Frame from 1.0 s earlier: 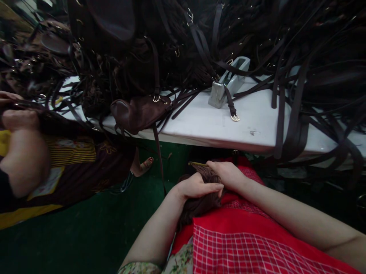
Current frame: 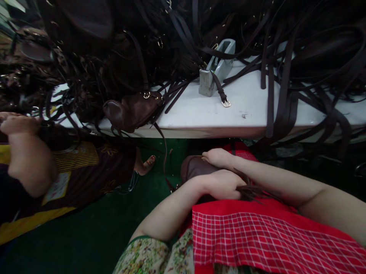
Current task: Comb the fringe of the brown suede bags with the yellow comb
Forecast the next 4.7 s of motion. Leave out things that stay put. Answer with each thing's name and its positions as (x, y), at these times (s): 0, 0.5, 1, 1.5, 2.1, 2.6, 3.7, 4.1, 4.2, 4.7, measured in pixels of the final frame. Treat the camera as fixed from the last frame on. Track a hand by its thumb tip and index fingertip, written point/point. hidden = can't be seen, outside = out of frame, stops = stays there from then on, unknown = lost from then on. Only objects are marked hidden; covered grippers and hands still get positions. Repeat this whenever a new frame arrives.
yellow comb: (204, 158) (215, 136) (190, 151) (191, 154) (197, 148) (205, 136) (212, 125) (218, 136) (209, 155) (204, 156)
fringed brown suede bag: (197, 174) (181, 168) (183, 170) (183, 170) (173, 171) (183, 163) (207, 181) (203, 177) (203, 178) (207, 183)
left hand: (239, 195)/(243, 192) (172, 142)/(175, 146) (179, 145)/(181, 143) (177, 146)/(177, 145) (148, 138)/(147, 142) (163, 143)/(164, 145) (231, 175)/(242, 174) (210, 166)/(216, 167) (211, 166)/(217, 166) (231, 176)/(234, 190)
right hand: (203, 159)/(207, 160) (212, 150)/(210, 143) (199, 161)/(194, 156) (198, 166)/(193, 161) (187, 153)/(186, 152) (203, 155)/(205, 153) (209, 149)/(214, 145) (222, 143)/(219, 140) (221, 153)/(218, 155) (214, 161)/(216, 161)

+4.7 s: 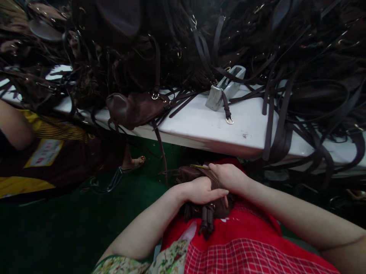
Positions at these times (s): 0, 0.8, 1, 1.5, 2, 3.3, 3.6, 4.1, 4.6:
yellow comb: (201, 167) (206, 166) (208, 160) (237, 155) (213, 161) (216, 164) (220, 157) (219, 153) (229, 147)
fringed brown suede bag: (203, 196) (204, 196) (204, 191) (199, 185) (205, 194) (204, 196) (197, 182) (160, 152) (203, 142)
left hand: (230, 193)/(229, 207) (236, 201)/(226, 197) (240, 214)/(232, 212) (211, 167)/(213, 181) (228, 189)/(225, 190) (230, 197)/(220, 204) (202, 162)/(206, 168) (126, 125)/(135, 128) (214, 110)/(209, 110)
right hand: (211, 174)/(213, 174) (215, 173)/(215, 172) (212, 167)/(214, 167) (236, 153)/(231, 161) (221, 167)/(221, 169) (223, 167)/(226, 171) (226, 160)/(226, 167) (220, 163)/(215, 160) (216, 161)/(214, 163)

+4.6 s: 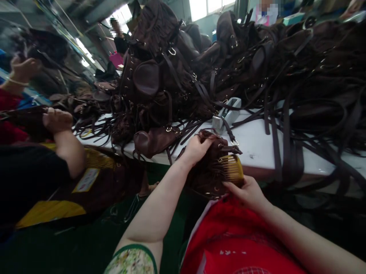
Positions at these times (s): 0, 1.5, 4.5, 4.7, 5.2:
yellow comb: (233, 169) outside (280, 194) (234, 169) (220, 165)
fringed brown suede bag: (209, 166) (218, 167) (189, 154) (196, 161) (201, 166)
left hand: (214, 138)/(211, 138) (215, 143)/(216, 143) (161, 145)/(162, 144) (176, 144)/(177, 144) (184, 146)/(186, 143)
right hand: (222, 184)/(223, 186) (264, 260)/(280, 265) (282, 199)/(281, 208) (239, 177)/(242, 181) (226, 169)/(232, 172)

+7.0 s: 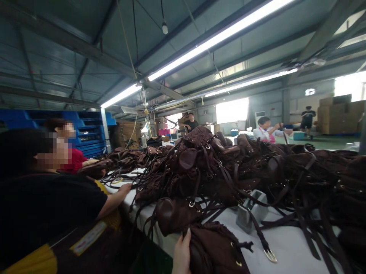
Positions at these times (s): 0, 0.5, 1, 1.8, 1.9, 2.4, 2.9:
yellow comb: hidden hidden outside outside outside outside (276, 266)
fringed brown suede bag: (216, 250) (208, 253) (218, 269) (218, 260) (218, 262) (220, 264) (211, 266)
left hand: (190, 229)/(193, 228) (183, 225)/(188, 230) (193, 228)/(194, 227) (189, 225)/(190, 225) (189, 226)/(190, 225) (195, 228)/(196, 227) (187, 232)/(188, 229)

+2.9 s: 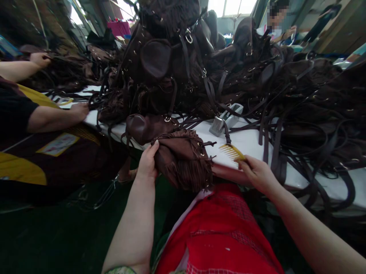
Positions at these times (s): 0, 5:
yellow comb: (234, 154) (254, 138)
right hand: (239, 162)/(238, 167) (254, 149)/(248, 141)

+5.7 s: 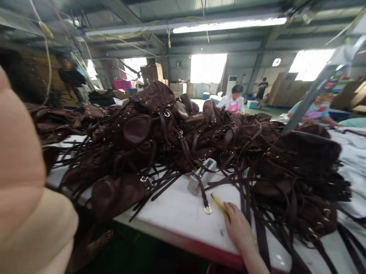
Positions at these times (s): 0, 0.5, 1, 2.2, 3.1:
yellow comb: (221, 205) (221, 207) (226, 207) (226, 208) (239, 240)
brown suede drawstring bag: (119, 195) (124, 197) (124, 214) (142, 227) (152, 234)
right hand: (230, 216)/(227, 206) (229, 219)/(226, 206) (232, 218)/(231, 206) (231, 216)/(232, 205) (201, 216)/(201, 202)

